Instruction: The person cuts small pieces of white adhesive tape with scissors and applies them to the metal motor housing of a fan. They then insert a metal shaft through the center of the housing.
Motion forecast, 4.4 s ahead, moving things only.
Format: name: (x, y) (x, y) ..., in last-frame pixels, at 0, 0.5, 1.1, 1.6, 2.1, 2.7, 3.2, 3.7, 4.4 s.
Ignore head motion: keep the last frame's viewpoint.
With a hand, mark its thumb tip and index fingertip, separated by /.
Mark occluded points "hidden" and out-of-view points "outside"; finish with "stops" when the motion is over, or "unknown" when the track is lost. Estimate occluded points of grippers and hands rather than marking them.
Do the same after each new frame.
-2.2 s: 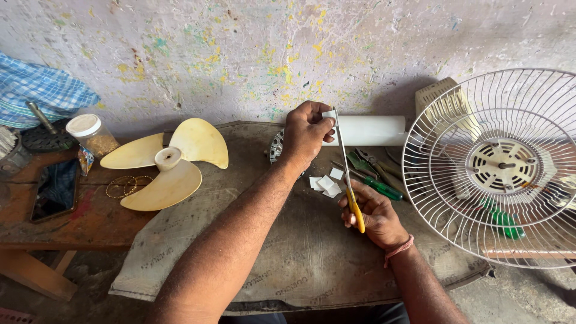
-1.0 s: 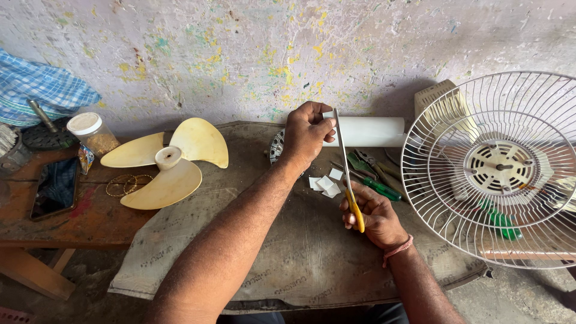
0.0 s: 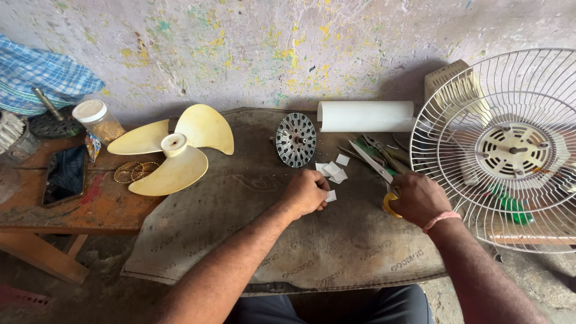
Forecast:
yellow-handled scissors: (385, 180) (381, 183) (381, 183) (381, 183) (381, 183) (381, 183) (376, 183) (393, 189) (398, 194)
left hand: (326, 193)/(326, 192) (321, 190)/(324, 175) (318, 195)/(317, 187) (317, 195)/(317, 192) (317, 196)/(320, 194) (309, 199)/(316, 199) (322, 200)/(322, 198) (335, 198)/(325, 194) (326, 205)/(323, 199)
right hand: (390, 202)/(393, 190) (338, 190)/(337, 185) (330, 195)/(326, 190) (332, 195)/(329, 192) (335, 196)/(333, 196) (348, 203)/(331, 194) (366, 170)/(365, 166) (357, 158)/(356, 162) (342, 193)/(349, 188)

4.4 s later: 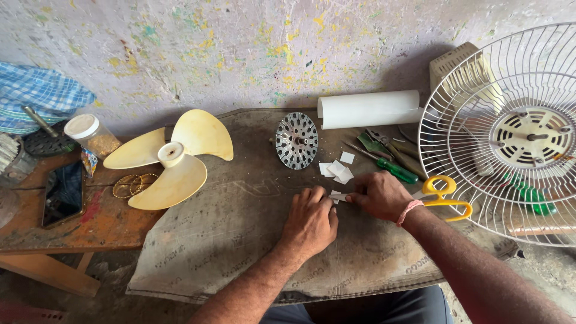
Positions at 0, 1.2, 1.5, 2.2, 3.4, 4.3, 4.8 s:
yellow-handled scissors: (410, 197) (406, 217) (411, 215) (414, 215) (399, 186) stops
small white tape piece: (336, 196) (330, 192) (335, 193) (332, 188) (338, 174) (345, 154) (344, 161)
left hand: (333, 212)/(329, 205) (333, 217)/(327, 196) (319, 201)/(330, 176) (316, 196)/(329, 173) (330, 185)/(341, 175) (342, 155)/(341, 154) (342, 159)/(339, 160)
right hand: (349, 197)/(356, 191) (346, 203)/(337, 190) (356, 210)/(340, 194) (360, 213)/(339, 198) (342, 176)/(339, 175) (350, 157)/(352, 157) (347, 162)/(349, 160)

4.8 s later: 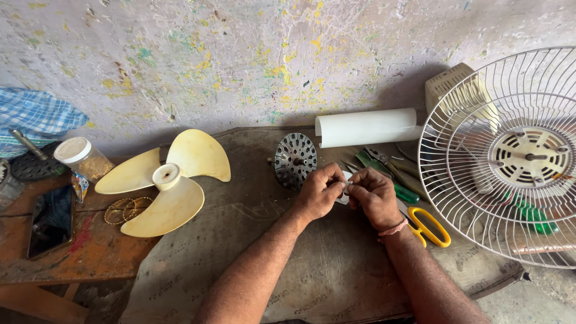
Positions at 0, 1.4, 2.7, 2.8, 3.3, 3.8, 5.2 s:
small white tape piece: (347, 186) (341, 185) (290, 162) (290, 162) (287, 165) hidden hidden
left hand: (345, 184)/(342, 186) (341, 183)/(341, 184) (281, 170)/(277, 158) stops
right hand: (350, 187)/(352, 185) (343, 192)/(345, 184) (292, 166)/(294, 159) (291, 166)/(293, 159) (289, 162)/(292, 164) (288, 165)/(288, 164) (290, 165)/(293, 159)

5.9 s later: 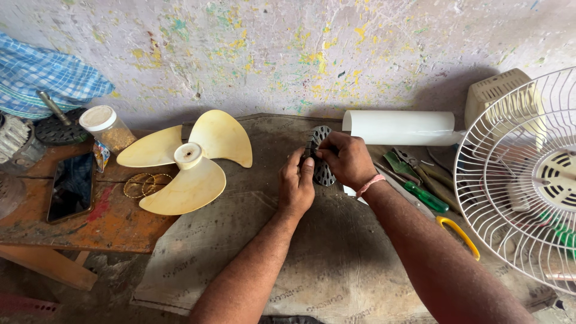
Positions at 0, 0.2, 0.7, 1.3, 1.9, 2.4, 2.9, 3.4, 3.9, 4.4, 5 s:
round slotted metal motor stator with shaft: (321, 157) (322, 156) (319, 160) (359, 168) (353, 167) (329, 156) (320, 154) (321, 155) (322, 151) stops
left hand: (310, 158)/(310, 149) (310, 158)/(308, 148) (323, 164)/(312, 161) (357, 193)/(346, 176) (353, 186)/(350, 159) (324, 162)/(320, 144) (312, 156)/(306, 142) (311, 156)/(309, 141) stops
right hand: (319, 153)/(323, 151) (318, 153)/(321, 149) (325, 147)/(306, 130) (372, 179)/(372, 153) (360, 175)/(364, 149) (333, 157)/(328, 124) (322, 150)/(320, 139) (320, 145)/(319, 138) (325, 141)/(325, 133) (330, 158)/(323, 143) (334, 161)/(332, 136)

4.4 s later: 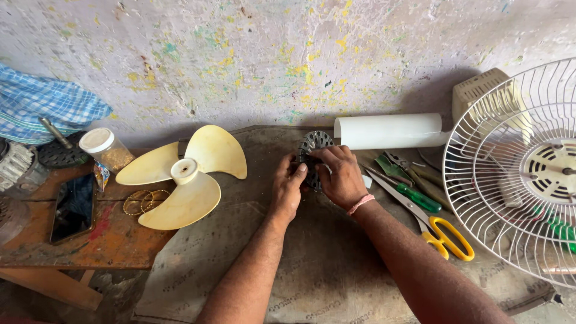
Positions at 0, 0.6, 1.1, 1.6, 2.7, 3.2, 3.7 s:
small white tape piece: hidden hidden (352, 189) (357, 190) (361, 224) (360, 229) (360, 230)
left hand: (304, 165)/(302, 152) (304, 164)/(302, 154) (299, 164)/(293, 153) (285, 161)/(277, 159) (357, 219)/(359, 212) (356, 223)/(355, 208) (353, 226)/(351, 217)
right hand: (320, 168)/(312, 154) (324, 170)/(320, 146) (352, 190)/(358, 186) (363, 186)/(364, 184) (382, 197)/(384, 195) (366, 227)/(363, 217) (365, 228)/(361, 220)

